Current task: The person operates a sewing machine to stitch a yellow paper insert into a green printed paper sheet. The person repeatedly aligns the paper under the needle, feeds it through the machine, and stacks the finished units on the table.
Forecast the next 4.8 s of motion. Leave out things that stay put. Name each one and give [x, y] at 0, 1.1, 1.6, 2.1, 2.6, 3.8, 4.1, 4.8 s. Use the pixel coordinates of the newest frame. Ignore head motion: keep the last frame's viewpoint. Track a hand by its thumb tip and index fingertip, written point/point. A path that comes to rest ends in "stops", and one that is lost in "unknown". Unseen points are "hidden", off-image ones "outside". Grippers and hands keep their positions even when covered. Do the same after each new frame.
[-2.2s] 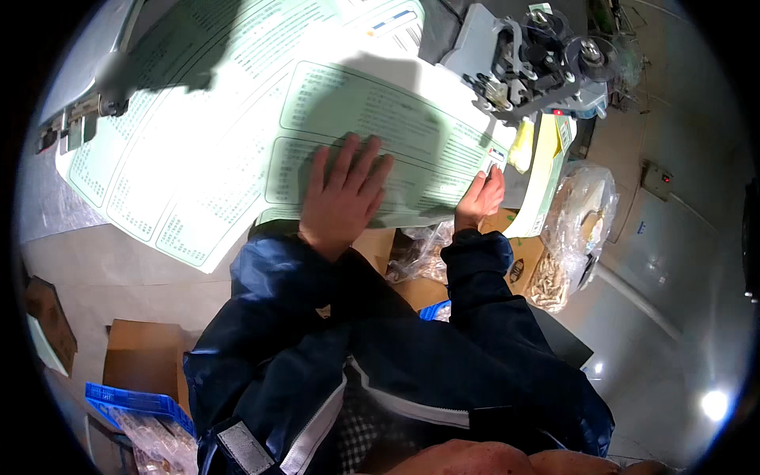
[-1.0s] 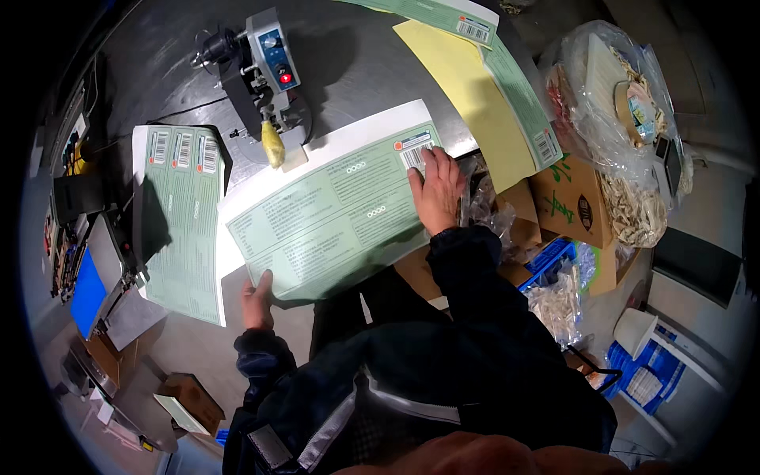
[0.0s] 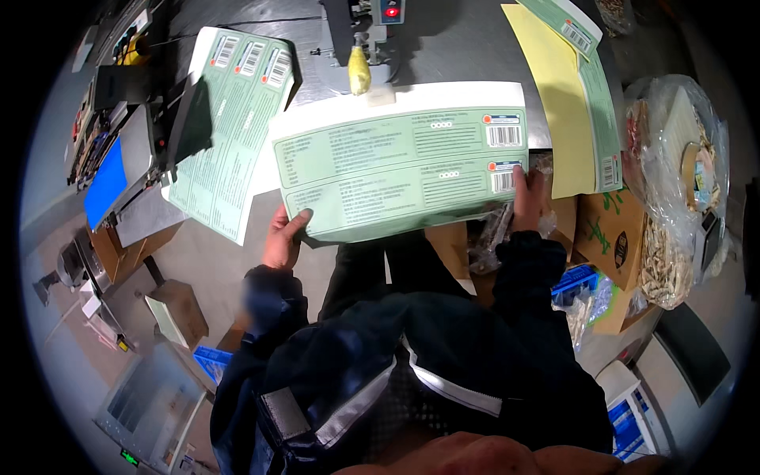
green label sheet with three barcodes: [404, 166] [378, 203] [360, 226] [430, 272] hidden outside outside outside
narrow green label strip: [560, 21] [560, 21] [560, 21] [560, 21] [560, 21] outside outside outside
yellow backing sheet with one green label: [570, 109] [570, 109] [570, 109] [570, 109] [570, 109] [570, 109] [570, 109] [561, 79]
left hand: [306, 213]/[307, 196] [284, 264]/[282, 220] [269, 273]/[273, 232] [257, 389]/[257, 331] unknown
right hand: [517, 169]/[523, 170] [497, 169]/[505, 165] [453, 174]/[450, 163] [479, 189]/[472, 178] [538, 192]/[523, 185] [575, 37]/[577, 39] [582, 7]/[603, 10] [560, 80]/[582, 73]

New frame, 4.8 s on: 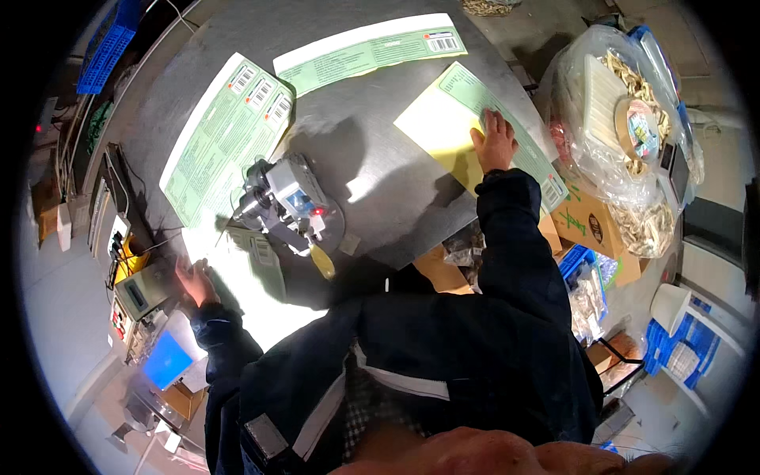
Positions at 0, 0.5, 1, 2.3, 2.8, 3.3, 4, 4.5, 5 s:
yellow backing sheet with one green label: [475, 137] [463, 189] [427, 217] [375, 360] [387, 266] [411, 242] [403, 220] [431, 241] [446, 256]
left hand: [197, 261]/[181, 253] [328, 290]/[318, 269] [363, 269]/[365, 261] [375, 439]/[363, 439] [319, 351]/[321, 346] [330, 318]/[323, 305] [321, 301]/[316, 290] [343, 329]/[337, 318] [351, 339]/[345, 330]
right hand: [476, 132]/[492, 113] [466, 193]/[460, 183] [429, 259]/[420, 250] [458, 253]/[452, 249] [478, 251]/[473, 235] [487, 221]/[485, 204] [475, 190]/[477, 169] [487, 204]/[492, 191] [489, 204]/[493, 197]

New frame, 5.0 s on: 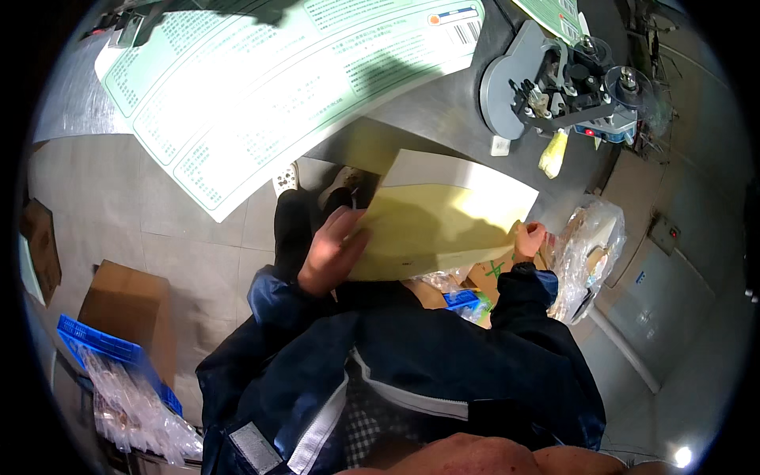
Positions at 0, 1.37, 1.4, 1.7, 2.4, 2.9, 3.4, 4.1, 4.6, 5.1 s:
yellow backing sheet with one green label: [442, 220] [355, 243] [355, 243] [356, 243] [353, 244] stops
small white square pad: [500, 146] [508, 104] [507, 101] [511, 97] [509, 94] [509, 94] [511, 94] hidden hidden [510, 94]
left hand: [364, 235]/[368, 217] [311, 262]/[312, 249] [310, 262]/[312, 249] [310, 259]/[312, 247] [310, 261]/[312, 247] [309, 258]/[310, 247] stops
right hand: [527, 221]/[534, 220] [498, 122]/[515, 115] [494, 121]/[512, 113] [490, 115]/[511, 103] [482, 114]/[508, 100] [478, 112]/[504, 96] [479, 117]/[506, 102] [482, 103]/[515, 89] [489, 102]/[518, 91] [499, 104]/[516, 96]

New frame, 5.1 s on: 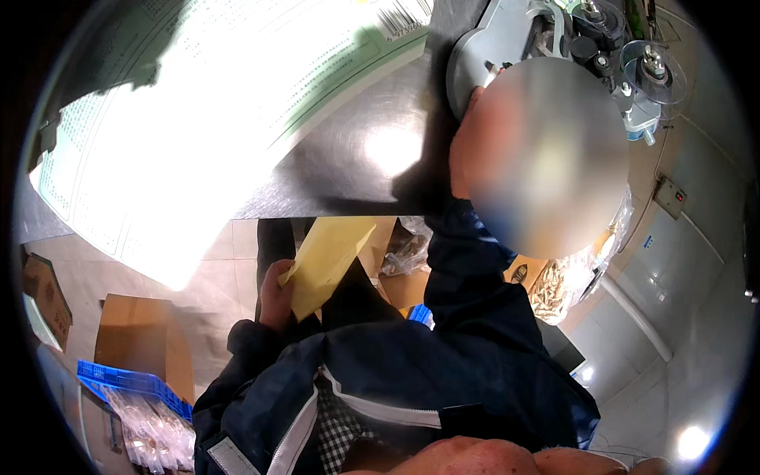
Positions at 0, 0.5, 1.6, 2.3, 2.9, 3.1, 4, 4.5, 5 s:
yellow backing sheet with one green label: [330, 261] [334, 245] [397, 230] [408, 215] [410, 214] [408, 212] [409, 211] [404, 218] [360, 224]
left hand: [291, 277]/[290, 265] [292, 268]/[295, 259] [407, 85]/[475, 64] [436, 87]/[481, 65] [432, 88]/[477, 64] [437, 86]/[472, 64] [426, 86]/[473, 62] [404, 98]/[470, 70] [323, 143]/[333, 133]
right hand: [477, 93]/[499, 78] [470, 211]/[486, 191] [464, 118]/[485, 101] [473, 100]/[476, 89] [465, 103]/[466, 91] [467, 100]/[468, 84] [477, 106]/[470, 110] [467, 108]/[475, 101] [418, 285]/[437, 229]

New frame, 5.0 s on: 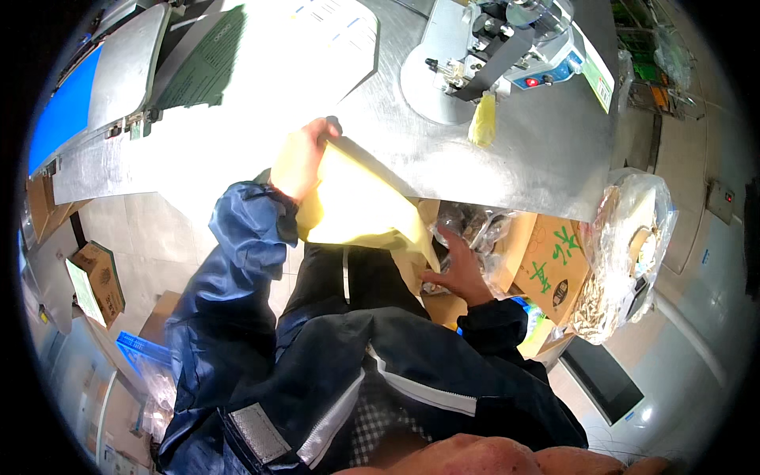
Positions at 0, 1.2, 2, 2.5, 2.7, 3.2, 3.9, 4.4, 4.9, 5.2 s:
yellow backing sheet with one green label: [356, 202] [434, 165] [428, 132] [442, 129] [446, 127] [440, 131] [420, 137] [449, 147] [460, 158] [541, 187]
left hand: [325, 142]/[333, 136] [358, 136]/[348, 110] [372, 114]/[357, 73] [376, 116]/[369, 73] [379, 116]/[370, 75] [380, 121]/[370, 86] [369, 131]/[354, 95] [357, 163]/[344, 123] [354, 171]/[338, 134] [375, 201]/[357, 164]
right hand: [426, 274]/[444, 224] [522, 131]/[539, 140] [535, 99]/[551, 98] [475, 109]/[479, 133] [473, 112]/[478, 135] [455, 123]/[478, 132] [513, 133]/[504, 149] [485, 201]/[476, 202] [471, 208]/[470, 197] [560, 233]/[560, 224]

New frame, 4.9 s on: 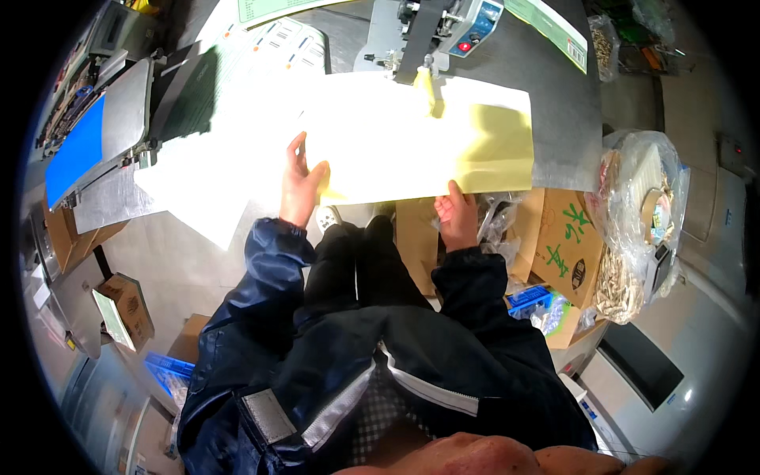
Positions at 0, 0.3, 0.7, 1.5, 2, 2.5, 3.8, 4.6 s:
green label sheet with three barcodes: [291, 6] [291, 6] [291, 6] outside outside outside hidden [692, 331]
yellow backing sheet with one green label: [422, 140] [525, 159] [543, 140] [548, 142] [548, 142] [548, 142] [548, 142] hidden
left hand: [328, 171]/[310, 141] [346, 193]/[326, 163] [252, 77]/[231, 68] [248, 8]/[243, 23] [247, 9]/[252, 11] outside unknown
right hand: [452, 190]/[451, 180] [558, 204]/[558, 196] [570, 178]/[569, 175] [403, 214]/[401, 212] [394, 213]/[392, 212] [393, 216]/[392, 215] [517, 256]/[509, 238] [660, 305]/[679, 284]

